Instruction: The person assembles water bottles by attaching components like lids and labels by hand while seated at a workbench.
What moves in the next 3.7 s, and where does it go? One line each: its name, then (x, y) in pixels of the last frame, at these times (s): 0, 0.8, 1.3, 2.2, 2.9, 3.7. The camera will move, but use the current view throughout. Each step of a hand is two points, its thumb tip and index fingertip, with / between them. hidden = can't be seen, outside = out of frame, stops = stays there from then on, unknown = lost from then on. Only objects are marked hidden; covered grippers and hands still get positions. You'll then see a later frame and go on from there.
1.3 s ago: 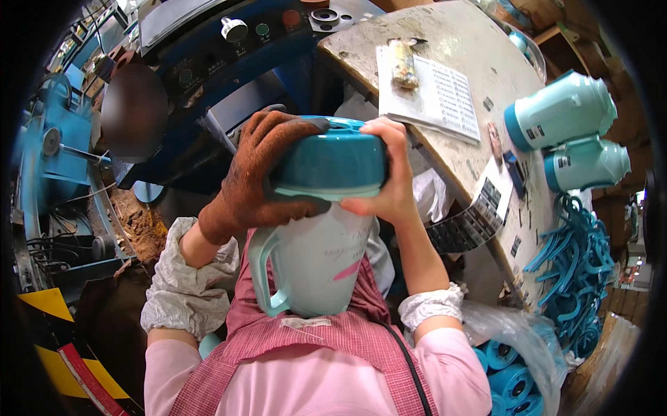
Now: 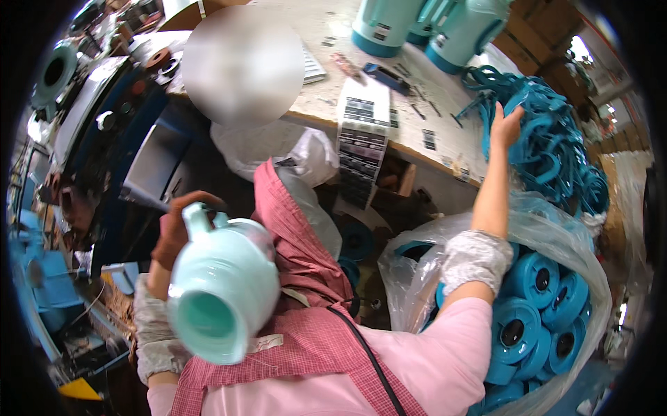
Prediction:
mint thermos jug with teal base: (224, 283) (228, 294) (224, 306) (233, 294) (275, 79) (405, 22)
teal U-shaped carry handle: hidden (190, 149) (164, 214) (175, 197) hidden hidden
mint thermos shell without base: (188, 375) (188, 375) (188, 375) (188, 375) (188, 375) (225, 389)
left hand: (211, 215)/(214, 199) (132, 264)/(159, 231) (167, 293)/(169, 278) (187, 285)/(172, 268) (112, 188)/(117, 162) (224, 398)/(219, 403)
right hand: (497, 102)/(510, 107) (273, 197)/(252, 193) (250, 232)/(235, 206) (264, 211)/(252, 212) (312, 59)/(310, 62) (396, 13)/(401, 8)

